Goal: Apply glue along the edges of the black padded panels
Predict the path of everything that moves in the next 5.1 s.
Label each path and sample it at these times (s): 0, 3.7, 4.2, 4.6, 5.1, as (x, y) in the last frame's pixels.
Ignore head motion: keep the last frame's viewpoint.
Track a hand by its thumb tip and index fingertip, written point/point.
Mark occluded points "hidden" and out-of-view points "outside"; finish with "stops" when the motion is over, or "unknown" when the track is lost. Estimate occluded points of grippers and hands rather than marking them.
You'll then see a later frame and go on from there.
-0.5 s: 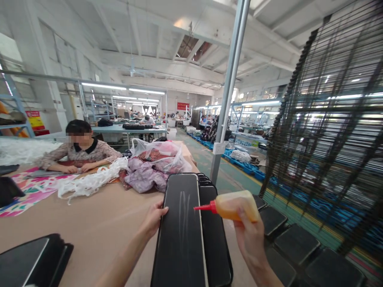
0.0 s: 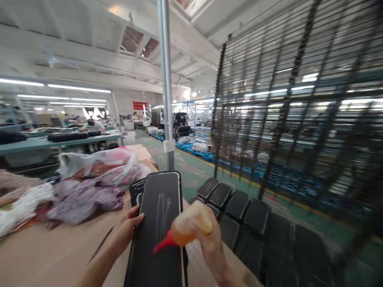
yellow glue bottle with red nozzle: (189, 226) hidden hidden hidden (280, 211)
black padded panel: hidden (162, 235) (162, 230) (189, 237) outside
left hand: (152, 216)/(153, 206) (144, 211)/(136, 198) (148, 210)/(143, 197) (176, 222)/(177, 213) outside

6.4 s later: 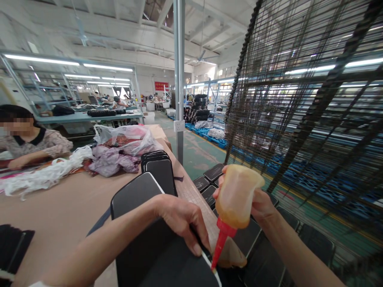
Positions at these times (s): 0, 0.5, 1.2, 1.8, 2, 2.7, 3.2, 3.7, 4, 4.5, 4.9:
yellow glue bottle with red nozzle: (237, 199) (240, 199) (241, 192) (236, 198) (235, 200) (235, 206) (236, 206) (243, 200) (242, 197) (234, 194) (230, 193)
black padded panel: (157, 247) (150, 244) (144, 236) (138, 240) (137, 242) (137, 244) (139, 241) (153, 229) (159, 223) stops
left hand: (200, 263)/(213, 269) (194, 244)/(201, 243) (181, 211)/(183, 216) (177, 207)/(179, 213) (176, 206)/(179, 212) (172, 205)/(177, 207) (168, 199)/(173, 201) (165, 190)/(168, 191) (166, 190)/(166, 191) (164, 189)/(163, 192) (164, 189)/(163, 192)
right hand: (248, 192)/(226, 169) (254, 196)/(234, 172) (250, 194)/(250, 173) (244, 198)/(239, 179) (244, 200)/(235, 181) (244, 205)/(235, 183) (245, 206)/(240, 183) (247, 202)/(254, 190) (245, 199)/(254, 190) (238, 194)/(246, 188) (234, 192)/(240, 185)

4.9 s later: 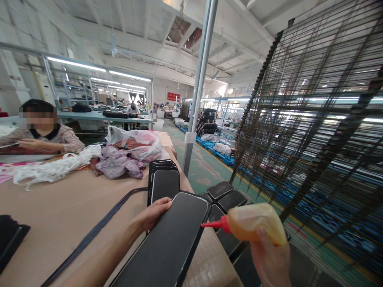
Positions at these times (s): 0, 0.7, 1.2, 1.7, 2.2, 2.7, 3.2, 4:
yellow glue bottle with red nozzle: (251, 222) (246, 223) (245, 227) (246, 230) (247, 234) (251, 240) (257, 248) (268, 259)
black padded panel: (168, 242) (169, 243) (169, 244) (170, 244) (171, 244) (174, 239) (178, 235) (183, 227)
left hand: (176, 203)/(173, 206) (177, 201)/(173, 204) (178, 199)/(174, 202) (180, 197)/(176, 199) (180, 195)/(176, 196) (182, 191)/(178, 192) (186, 187)/(182, 189) (185, 183)/(183, 185)
right hand: (258, 223)/(263, 214) (253, 222)/(256, 215) (251, 226)/(254, 217) (250, 232)/(255, 218) (250, 235)/(254, 222) (255, 241)/(259, 222) (262, 249)/(258, 232) (274, 258)/(270, 234)

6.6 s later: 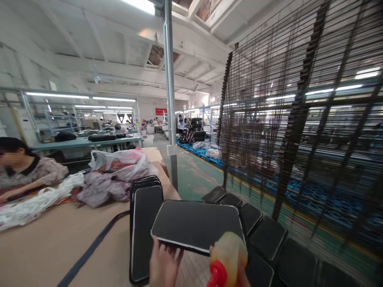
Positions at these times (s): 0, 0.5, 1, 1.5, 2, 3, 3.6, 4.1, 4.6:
yellow glue bottle with red nozzle: hidden hidden hidden (174, 215) (172, 221) (175, 239) (168, 245) (175, 247) (194, 257)
black padded panel: (197, 226) (128, 234) (106, 248) (68, 274) (61, 282) (60, 286) (64, 283) (67, 280) (89, 272)
left hand: (162, 238)/(169, 233) (138, 214)/(144, 195) (117, 223)/(132, 208) (87, 245)/(112, 232) (83, 251)/(112, 235) (84, 252)/(112, 236) (88, 247)/(114, 233) (90, 245)/(116, 228) (101, 240)/(123, 223)

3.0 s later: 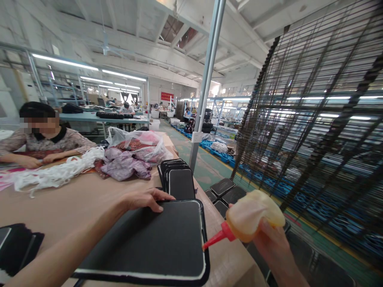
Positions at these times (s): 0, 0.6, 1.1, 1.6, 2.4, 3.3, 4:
yellow glue bottle with red nozzle: (251, 215) (252, 219) (255, 222) (260, 233) (252, 230) hidden (242, 234)
black padded panel: (150, 241) (149, 238) (149, 236) (158, 233) (169, 233) (171, 232) (172, 230)
left hand: (162, 215)/(179, 205) (162, 212)/(178, 203) (162, 210)/(177, 199) (165, 208)/(175, 196) (171, 209)/(176, 198) (175, 205)/(179, 198) (177, 201)/(180, 195)
right hand: (260, 217)/(256, 197) (261, 220)/(255, 201) (262, 223)/(260, 207) (260, 236)/(269, 227) (256, 231)/(263, 226) unknown

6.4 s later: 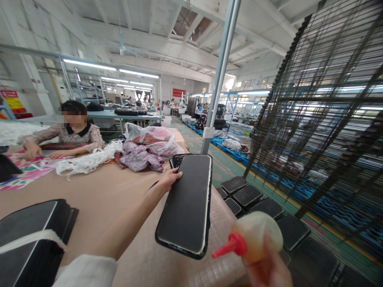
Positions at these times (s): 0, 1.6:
yellow glue bottle with red nozzle: (255, 238) (257, 183)
black padded panel: (187, 202) (202, 205)
left hand: (186, 174)/(186, 170) (196, 184)/(200, 169)
right hand: (263, 229)/(252, 224) (264, 188)/(267, 183)

